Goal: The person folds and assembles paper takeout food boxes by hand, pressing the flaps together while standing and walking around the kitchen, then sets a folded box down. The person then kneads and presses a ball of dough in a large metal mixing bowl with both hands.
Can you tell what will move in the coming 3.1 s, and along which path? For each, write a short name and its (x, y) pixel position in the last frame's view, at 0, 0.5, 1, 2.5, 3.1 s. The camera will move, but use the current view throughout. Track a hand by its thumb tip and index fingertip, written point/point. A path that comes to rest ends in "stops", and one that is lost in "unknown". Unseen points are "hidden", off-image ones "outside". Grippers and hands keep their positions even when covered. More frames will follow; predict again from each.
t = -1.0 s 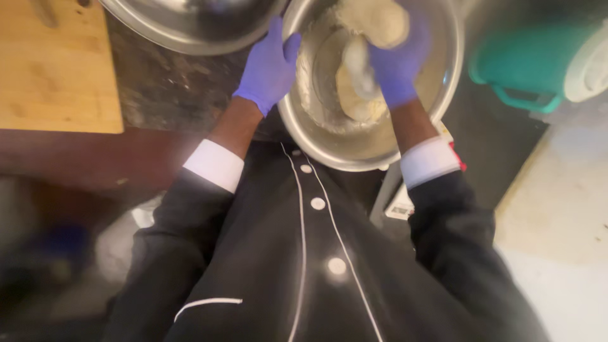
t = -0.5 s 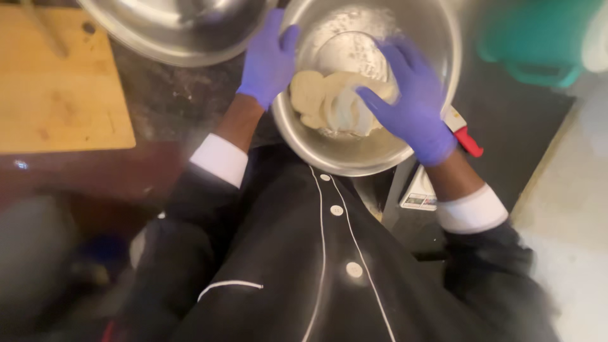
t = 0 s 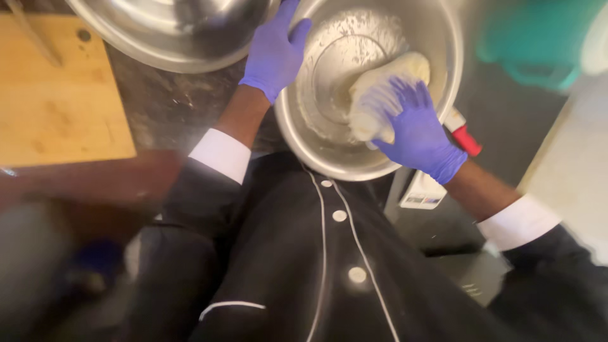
ball of dough: (385, 95) (326, 61) (359, 88) (332, 135) (357, 92)
large metal mixing bowl: (368, 78) (355, 84) (352, 78) (356, 109) (355, 110)
left hand: (307, 23)/(297, 1) (296, 30)/(285, 12) (291, 20)/outside (299, 64)/(295, 54) (295, 66)/(294, 58)
right hand: (370, 142)/(371, 107) (344, 59)/(350, 37) (360, 139)/(363, 107) (348, 140)/(350, 124) (366, 138)/(368, 124)

